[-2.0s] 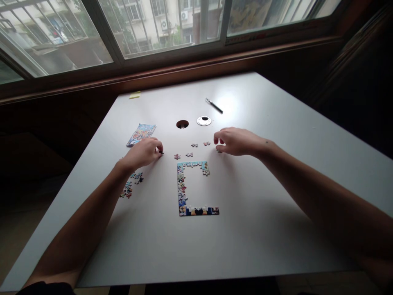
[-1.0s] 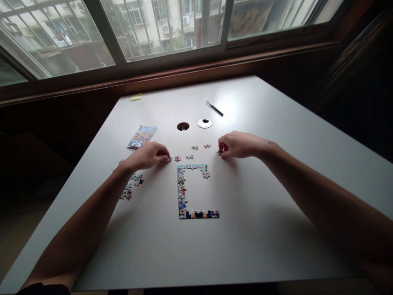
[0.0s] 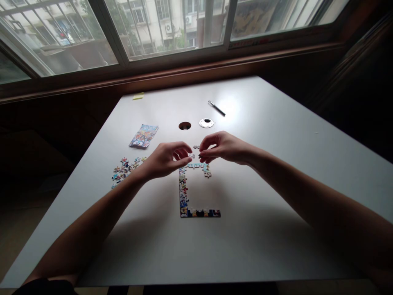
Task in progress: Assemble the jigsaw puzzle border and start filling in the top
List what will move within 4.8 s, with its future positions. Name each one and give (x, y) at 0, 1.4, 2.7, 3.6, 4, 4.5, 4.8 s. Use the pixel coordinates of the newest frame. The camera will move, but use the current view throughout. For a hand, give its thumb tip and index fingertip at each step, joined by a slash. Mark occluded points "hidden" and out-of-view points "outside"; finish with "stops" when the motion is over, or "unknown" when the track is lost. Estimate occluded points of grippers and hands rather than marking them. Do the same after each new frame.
red and orange jigsaw piece: (200, 157) (204, 183) (208, 187) (186, 155) stops
pale multicoloured jigsaw piece: (196, 147) (196, 147) (200, 150) (205, 163) (207, 171) (210, 180) (209, 180)
left hand: (191, 160)/(192, 156) (202, 183)/(205, 184) (205, 187)/(206, 189) (205, 173)/(208, 171) (211, 185)/(213, 191) (206, 183)/(209, 188) (206, 183)/(209, 186)
right hand: (199, 156)/(200, 153) (217, 155)/(212, 154) (204, 152)/(201, 151) (208, 168)/(209, 165) (209, 169)/(212, 166) (205, 172)/(214, 169) (205, 172)/(213, 169)

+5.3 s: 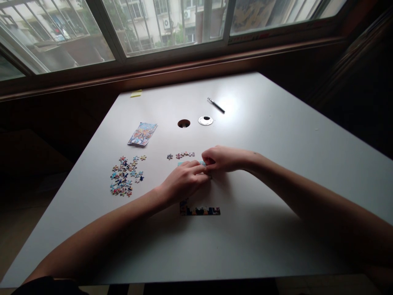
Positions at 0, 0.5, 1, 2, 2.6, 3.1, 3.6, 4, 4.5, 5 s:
left hand: (205, 179)/(205, 181) (205, 186)/(205, 187) (202, 187)/(206, 189) (198, 187)/(206, 188) (198, 189)/(205, 188) (195, 184)/(208, 184) (197, 182)/(206, 182) (196, 179)/(206, 179) (200, 179)/(208, 177) (201, 183)/(209, 181)

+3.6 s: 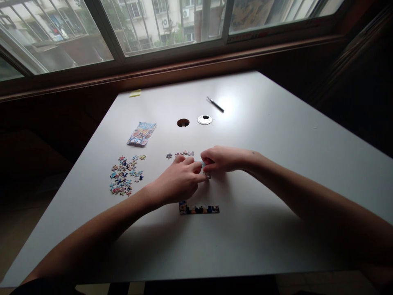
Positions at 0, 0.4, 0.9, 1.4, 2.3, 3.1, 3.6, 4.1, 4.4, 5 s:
grey-blue jigsaw piece: (169, 156) (169, 156) (169, 156) (169, 156) (169, 156) (186, 160) (169, 155) stops
red and orange jigsaw piece: (184, 152) (184, 152) (184, 152) (184, 152) (184, 152) (184, 152) (184, 152) (184, 152) (183, 152) (202, 181)
left hand: (196, 180)/(205, 181) (196, 178)/(205, 178) (199, 177)/(207, 176) (201, 182)/(209, 179) (167, 150)/(170, 152) (184, 159)/(187, 157) (170, 153)/(171, 154) (179, 154)/(182, 152) (181, 153)/(184, 153) (201, 179)/(205, 182)
right hand: (207, 170)/(212, 166) (206, 170)/(211, 167) (206, 170)/(211, 167) (206, 169)/(212, 167) (212, 162)/(214, 163) (226, 160)/(225, 160) (232, 152)/(226, 149) (224, 153)/(222, 148) stops

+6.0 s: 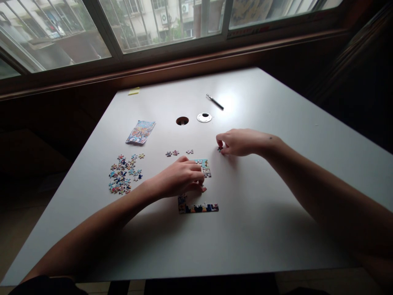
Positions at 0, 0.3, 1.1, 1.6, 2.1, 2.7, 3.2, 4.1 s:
grey-blue jigsaw piece: (168, 153) (168, 153) (168, 153) (199, 166) (208, 176) (209, 179) hidden hidden
red and orange jigsaw piece: (203, 188) (200, 185) (181, 155) stops
left hand: (205, 189)/(200, 186) (202, 183)/(199, 184) (171, 153)/(172, 152) (198, 169)/(199, 167) (207, 181)/(210, 184) (206, 182)/(208, 184) (205, 185)/(205, 184) (207, 186)/(205, 188)
right hand: (223, 152)/(223, 149) (223, 152)/(223, 149) (223, 152)/(223, 149) (223, 152)/(223, 150) (209, 168)/(219, 165) (211, 169)/(217, 167) stops

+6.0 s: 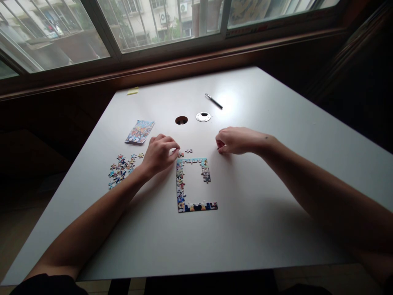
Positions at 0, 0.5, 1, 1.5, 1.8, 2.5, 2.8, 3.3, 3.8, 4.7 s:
red and orange jigsaw piece: (181, 154) (181, 154) (182, 154) (189, 155) (196, 161) (202, 184) (203, 188) (205, 189) (209, 185) (209, 183)
left hand: (179, 150)/(180, 151) (176, 148)/(179, 150) (180, 155)/(183, 156) (190, 154)/(193, 151) (196, 162)/(201, 158) (205, 188)/(209, 189) (197, 185)/(199, 186) (200, 189)/(201, 189) (205, 185)/(206, 182) (205, 188)/(209, 188)
right hand: (222, 152)/(223, 150) (223, 150)/(221, 148) (223, 149)/(214, 151) (217, 150)/(211, 151) (207, 155)/(206, 157) (209, 173)/(214, 167) (209, 172)/(213, 167) (209, 173)/(214, 170) stops

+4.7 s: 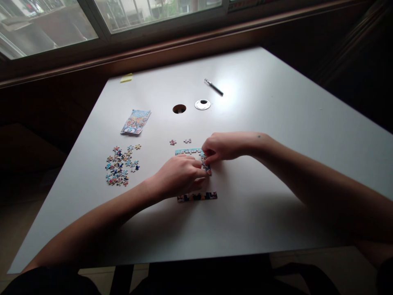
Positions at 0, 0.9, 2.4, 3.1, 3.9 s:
left hand: (204, 179)/(208, 179) (201, 181)/(209, 181) (208, 172)/(197, 179) (207, 170)/(198, 179) (207, 174)/(201, 176)

